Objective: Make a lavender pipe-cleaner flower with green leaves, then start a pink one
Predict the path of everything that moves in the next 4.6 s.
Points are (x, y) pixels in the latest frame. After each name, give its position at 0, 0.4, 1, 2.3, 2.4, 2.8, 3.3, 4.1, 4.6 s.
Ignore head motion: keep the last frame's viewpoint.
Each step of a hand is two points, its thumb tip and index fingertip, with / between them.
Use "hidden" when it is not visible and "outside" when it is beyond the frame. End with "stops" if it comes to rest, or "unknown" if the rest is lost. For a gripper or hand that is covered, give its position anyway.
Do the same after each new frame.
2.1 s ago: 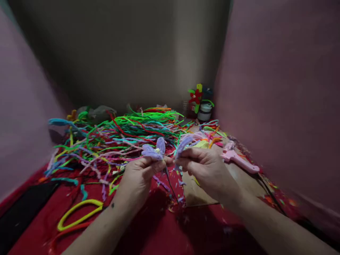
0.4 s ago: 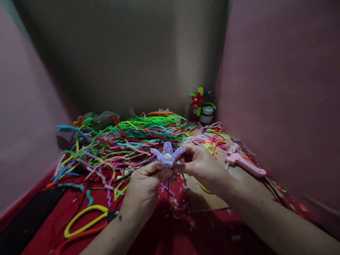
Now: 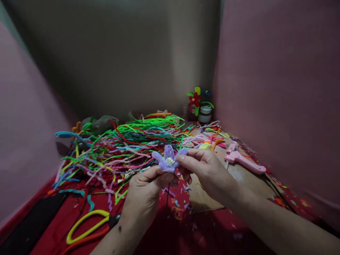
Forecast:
lavender pipe-cleaner flower: (168, 161) (166, 162) (155, 151) (168, 160) (167, 159) (161, 156) (160, 153) (148, 149) (151, 149)
lavender pipe-cleaner petal: hidden hidden hidden (187, 157) (187, 156) (183, 148) (178, 146) (163, 140) (164, 141)
pink hot glue gun: (241, 159) (241, 159) (241, 159) (241, 159) (241, 159) (236, 155) (239, 150) (202, 147) (202, 151)
left hand: (174, 175)/(173, 172) (175, 176)/(173, 174) (165, 162)/(160, 160) (175, 175)/(175, 174) (173, 175)/(172, 173) (166, 170)/(167, 168) (166, 165)/(165, 163) (155, 158)/(154, 157) (159, 160)/(156, 156)
right hand: (178, 157)/(181, 172) (180, 155)/(182, 172) (200, 146)/(198, 147) (187, 150)/(185, 148) (188, 149)/(186, 147) (244, 160)/(239, 148) (239, 160)/(234, 153) (200, 158)/(199, 166) (200, 164)/(202, 172)

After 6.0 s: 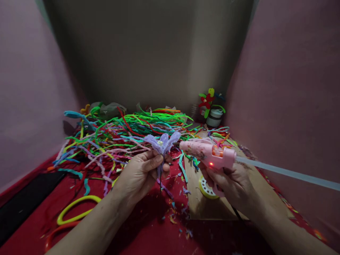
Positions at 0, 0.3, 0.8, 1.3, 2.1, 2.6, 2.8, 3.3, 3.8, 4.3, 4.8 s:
lavender pipe-cleaner flower: (160, 145) (161, 145) (159, 145) (158, 143) (166, 149) (166, 149) (167, 151) (173, 157) (170, 153) (172, 156) (174, 158)
lavender pipe-cleaner petal: (174, 139) (175, 139) (174, 140) (176, 136) (186, 142) (186, 143) (187, 144) (193, 148) (200, 154) (188, 154) (188, 156)
pink hot glue gun: (210, 155) (210, 156) (210, 158) (226, 164) (244, 172) (247, 175) (252, 175) (261, 183) stops
left hand: (165, 158)/(164, 155) (165, 158)/(164, 155) (164, 156)/(164, 154) (165, 157)/(162, 153) (171, 165)/(169, 160) (174, 164)/(171, 159) (174, 167)/(171, 162) (181, 176)/(180, 169) (177, 169)/(176, 163) (177, 171)/(176, 166) (178, 174)/(177, 170)
right hand: (206, 169)/(202, 174) (206, 171)/(204, 180) (206, 173)/(196, 169) (233, 175)/(225, 163) (252, 176)/(243, 160) (262, 186)/(251, 171) (252, 178)/(243, 170) (185, 164)/(185, 170) (193, 172)/(190, 175) (179, 172)/(174, 172) (178, 172)/(177, 178)

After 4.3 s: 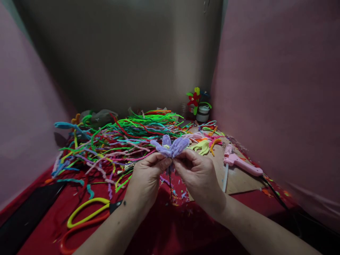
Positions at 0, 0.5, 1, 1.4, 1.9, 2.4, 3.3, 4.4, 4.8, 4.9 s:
lavender pipe-cleaner flower: (167, 149) (170, 150) (170, 153) (171, 159) (161, 152) (159, 146) (161, 146) (169, 149) (172, 150) (172, 150)
lavender pipe-cleaner petal: (181, 145) (181, 146) (183, 152) (185, 163) hidden hidden hidden hidden hidden hidden
left hand: (173, 160)/(172, 157) (174, 163)/(173, 159) (175, 165)/(175, 159) (175, 166)/(171, 166) (173, 165)/(170, 155) (169, 157)/(166, 155) (168, 157)/(165, 151) (176, 159)/(178, 154) (178, 161)/(180, 160) (179, 161)/(180, 159)
right hand: (175, 161)/(171, 162) (174, 161)/(173, 166) (172, 167)/(176, 156) (172, 170)/(171, 165) (170, 164)/(168, 166) (170, 156)/(165, 159) (169, 162)/(164, 165) (177, 149)/(175, 144) (179, 149)/(180, 151) (180, 149)/(180, 152)

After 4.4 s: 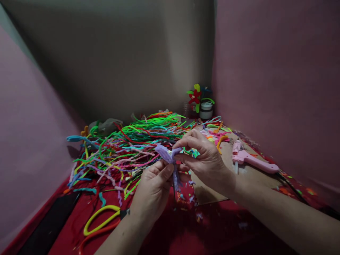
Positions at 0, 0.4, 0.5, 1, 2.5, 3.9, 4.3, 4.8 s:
lavender pipe-cleaner flower: (169, 154) (172, 155) (173, 154) (174, 155) (172, 164) (179, 151) (179, 152) (182, 157)
left hand: (178, 164)/(179, 157) (179, 165)/(182, 164) (180, 166)/(182, 163) (182, 167)/(182, 163) (177, 178)/(173, 168) (179, 169)/(180, 157) (174, 173)/(179, 165) (174, 176)/(179, 177)
right hand: (177, 153)/(174, 149) (180, 152)/(180, 156) (181, 153)/(180, 156) (183, 153)/(183, 157) (174, 178)/(174, 182) (176, 163)/(174, 160) (176, 166)/(175, 162) (174, 174)/(173, 165)

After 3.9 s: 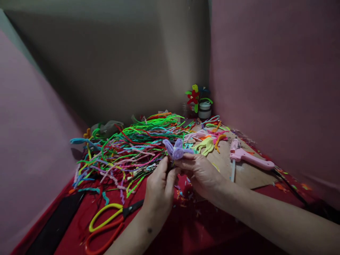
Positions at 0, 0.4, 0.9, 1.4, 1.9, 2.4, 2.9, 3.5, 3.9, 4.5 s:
lavender pipe-cleaner flower: (177, 150) (177, 151) (180, 157) (178, 161) (177, 168) (173, 155) stops
left hand: (177, 168)/(178, 156) (173, 171)/(177, 164) (173, 174)/(178, 175) (171, 169)/(166, 157) (168, 166)/(164, 169) (169, 162)/(166, 161) (179, 166)/(177, 168) (179, 165)/(176, 168) (180, 165)/(179, 169) (183, 168)/(177, 168)
right hand: (174, 162)/(172, 159) (174, 165)/(173, 161) (172, 172)/(171, 164) (173, 173)/(172, 164) (181, 187)/(171, 188) (175, 168)/(171, 167) (178, 167)/(183, 164) (179, 165)/(182, 161) (178, 165)/(180, 162) (180, 167)/(184, 164)

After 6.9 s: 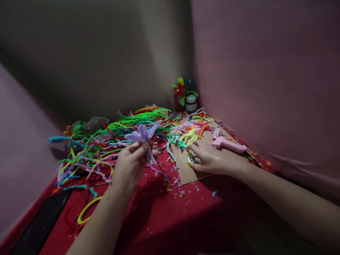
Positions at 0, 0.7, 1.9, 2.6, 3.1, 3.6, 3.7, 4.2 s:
lavender pipe-cleaner flower: (142, 135) (141, 139) (155, 145) (159, 146) (158, 146) (157, 146) (158, 147) (161, 145)
yellow tape roll: (193, 159) (165, 148) hidden hidden hidden hidden hidden hidden
left hand: (153, 144)/(151, 144) (148, 147)/(148, 146) (161, 153)/(162, 153) (163, 154)/(162, 158) (161, 154)/(161, 153) (158, 154)/(159, 160) (159, 155)/(159, 164) (160, 153)/(161, 164)
right hand: (195, 163)/(187, 152) (165, 152)/(159, 144) (161, 152)/(163, 160) (161, 153)/(163, 160) (159, 153)/(156, 153) (159, 158)/(158, 161) (160, 159)/(159, 159) (159, 154)/(157, 154)

